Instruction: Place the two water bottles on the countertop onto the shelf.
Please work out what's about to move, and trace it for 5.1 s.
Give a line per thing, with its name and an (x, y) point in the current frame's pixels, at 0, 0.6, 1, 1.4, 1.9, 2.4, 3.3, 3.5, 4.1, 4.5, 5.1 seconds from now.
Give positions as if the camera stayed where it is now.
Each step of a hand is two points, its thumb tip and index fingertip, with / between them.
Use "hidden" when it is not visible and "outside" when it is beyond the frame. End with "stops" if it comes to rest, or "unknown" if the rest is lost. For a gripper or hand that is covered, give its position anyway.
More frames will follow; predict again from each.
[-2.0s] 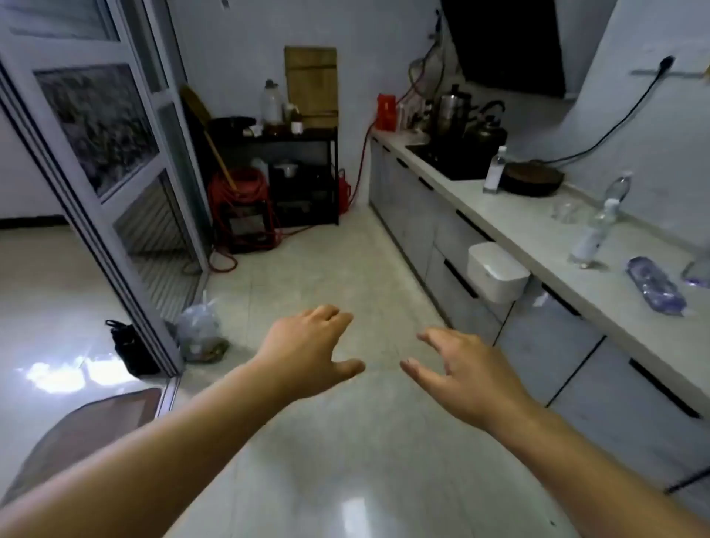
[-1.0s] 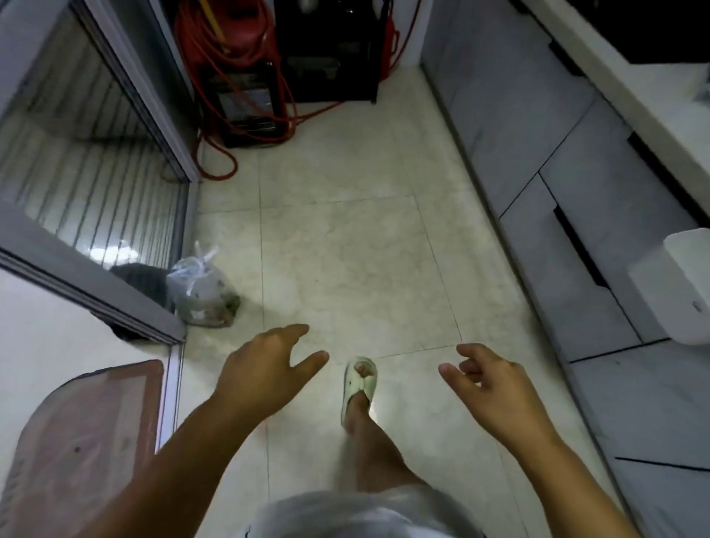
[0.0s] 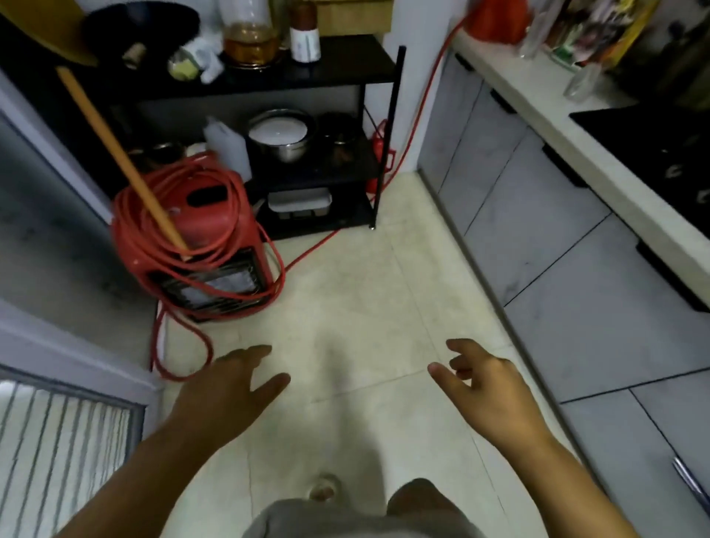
clear unlabeled water bottle: (537, 30) (537, 30) (537, 30) (537, 30) (537, 30) (537, 30) (555, 26) (556, 23) (594, 36) (594, 91) outside
clear unlabeled water bottle: (584, 81) (584, 81) (584, 81) (584, 81) (584, 81) (584, 81) (584, 80) (585, 69) (609, 37) (587, 85) (699, 231)
left hand: (289, 374)/(273, 339) (400, 153)/(392, 148) (398, 110)/(392, 110) (474, 45)/(477, 43) (537, 35)/(539, 32) (553, 17)/(549, 2) (568, 17)/(572, 7) (569, 14)/(575, 4) (592, 21)/(620, 13) (587, 76)/(630, 65) outside
right hand: (429, 364)/(443, 338) (464, 153)/(475, 150) (458, 95)/(466, 94) (520, 43)/(537, 43) (571, 37)/(588, 40) (572, 35)/(587, 39) (570, 83)/(600, 79) (570, 72)/(601, 69) (594, 44)/(616, 34) (576, 88)/(597, 83) (684, 223)/outside

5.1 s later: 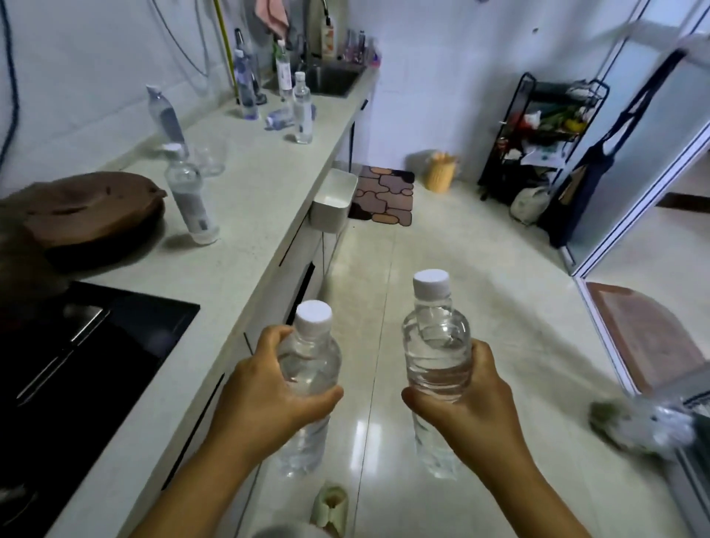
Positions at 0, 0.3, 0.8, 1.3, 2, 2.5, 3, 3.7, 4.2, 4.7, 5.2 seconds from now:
clear unlabeled water bottle: (307, 386) (364, 234) (449, 143) (474, 92) (521, 72) (538, 54) (554, 42) (570, 62) stops
clear unlabeled water bottle: (438, 372) (462, 258) (512, 160) (523, 96) (557, 78) (569, 62) (575, 52) (577, 71) (576, 73) (574, 76) (575, 65)
left hand: (343, 397)/(305, 336) (388, 241)/(367, 206) (461, 153)/(449, 127) (485, 97)/(474, 81) (530, 75)/(526, 63) (546, 55)/(537, 52) (560, 46)/(557, 38) (573, 67)/(573, 61) (569, 74)/(572, 67) (569, 73)/(576, 63) (561, 71)/(560, 72)
right hand: (406, 397)/(438, 353) (433, 267)/(462, 239) (493, 163)/(514, 152) (508, 100)/(525, 91) (544, 81)/(559, 74) (558, 64)/(570, 60) (564, 58)/(575, 50) (568, 74)/(575, 74) (566, 77)/(577, 74) (563, 81)/(576, 78) (566, 71)/(576, 68)

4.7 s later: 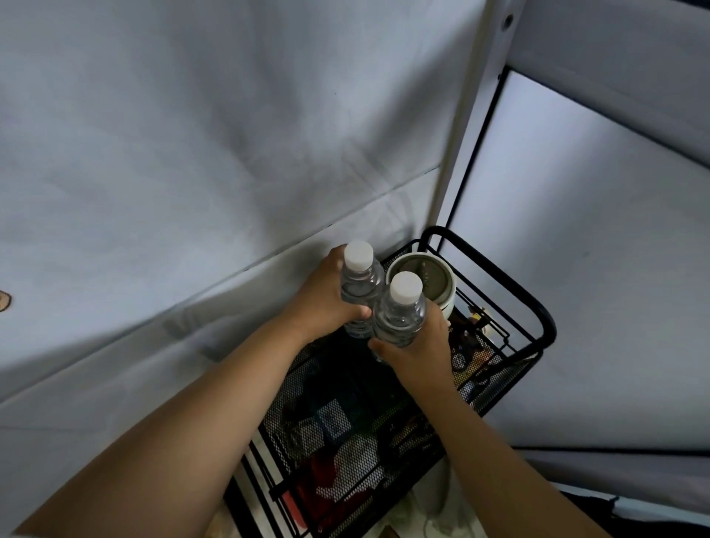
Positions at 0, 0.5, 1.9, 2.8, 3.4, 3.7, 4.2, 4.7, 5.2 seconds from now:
left hand: (371, 311)/(372, 267) (350, 403)/(337, 352) unknown
right hand: (368, 342)/(404, 294) (377, 404)/(408, 350) unknown

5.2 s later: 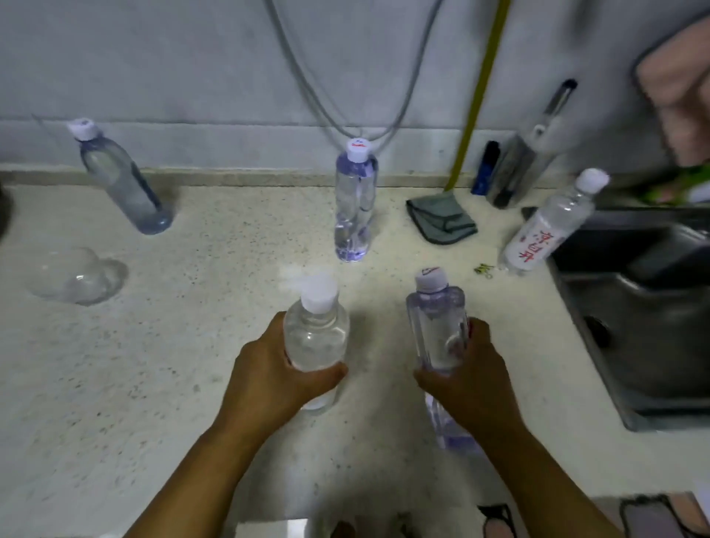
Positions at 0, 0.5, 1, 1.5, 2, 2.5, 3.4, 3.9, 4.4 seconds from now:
water bottle with white and red label: (316, 342) outside hidden hidden hidden hidden hidden hidden hidden
purple-tinted Ganten water bottle: (442, 355) outside hidden hidden hidden hidden hidden hidden hidden
left hand: (348, 364)/(319, 330) outside unknown
right hand: (410, 370)/(444, 324) outside unknown

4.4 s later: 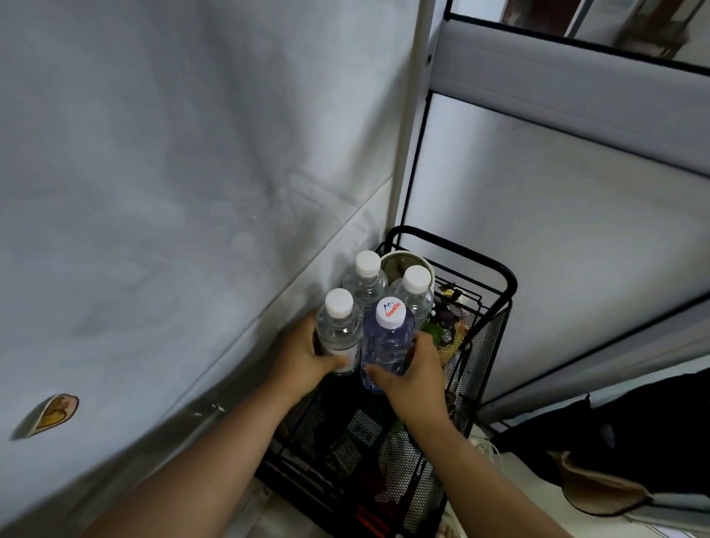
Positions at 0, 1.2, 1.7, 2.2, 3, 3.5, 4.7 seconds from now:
left hand: (354, 363)/(346, 310) outside unknown
right hand: (364, 368)/(394, 334) outside unknown

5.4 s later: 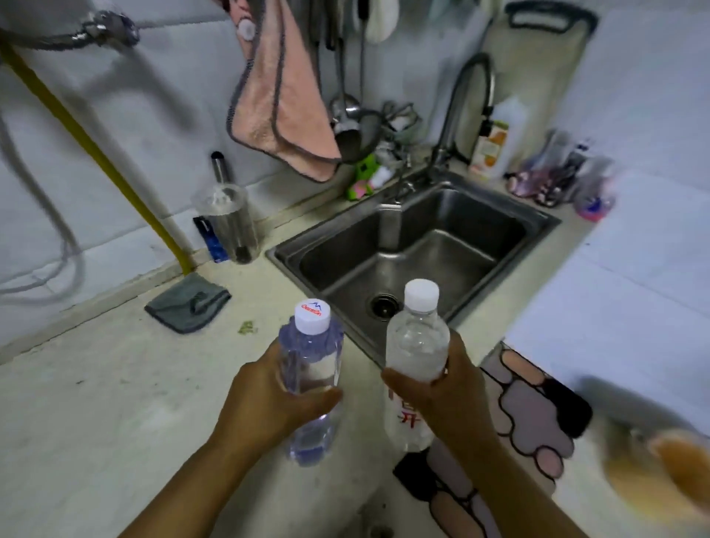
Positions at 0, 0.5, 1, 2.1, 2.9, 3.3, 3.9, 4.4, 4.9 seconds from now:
purple-tinted Ganten water bottle: (311, 379) outside outside outside outside outside outside outside outside
water bottle with white and red label: (415, 366) outside hidden hidden outside outside outside outside outside
left hand: (337, 393)/(315, 358) outside unknown
right hand: (380, 377)/(416, 335) outside unknown

